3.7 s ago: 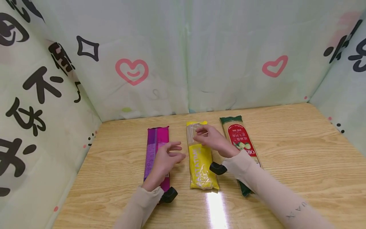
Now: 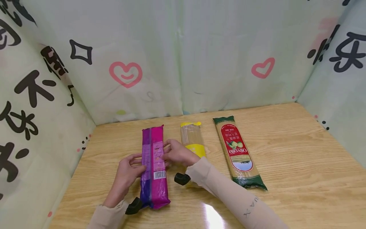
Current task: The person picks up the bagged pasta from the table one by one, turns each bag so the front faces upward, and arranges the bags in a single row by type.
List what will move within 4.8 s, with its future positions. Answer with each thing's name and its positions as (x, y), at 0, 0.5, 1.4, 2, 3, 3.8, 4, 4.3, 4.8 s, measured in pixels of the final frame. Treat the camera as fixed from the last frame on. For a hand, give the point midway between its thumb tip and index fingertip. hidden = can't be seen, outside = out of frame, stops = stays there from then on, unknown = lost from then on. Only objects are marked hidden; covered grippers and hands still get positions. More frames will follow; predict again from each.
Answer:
purple and magenta pasta bag: (154, 164) (154, 162) (155, 160) (154, 156) (158, 154) (159, 151) stops
left hand: (151, 160) (157, 156) (159, 156) (156, 152) (158, 151) (159, 151) stops
right hand: (166, 152) (165, 150) (163, 149) (170, 142) (169, 141) (169, 138) stops

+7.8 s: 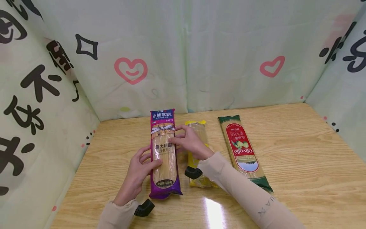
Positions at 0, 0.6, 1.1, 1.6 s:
purple and magenta pasta bag: (164, 153) (162, 157) (162, 159) (162, 160)
right hand: (176, 134) (175, 139) (173, 142) (173, 144)

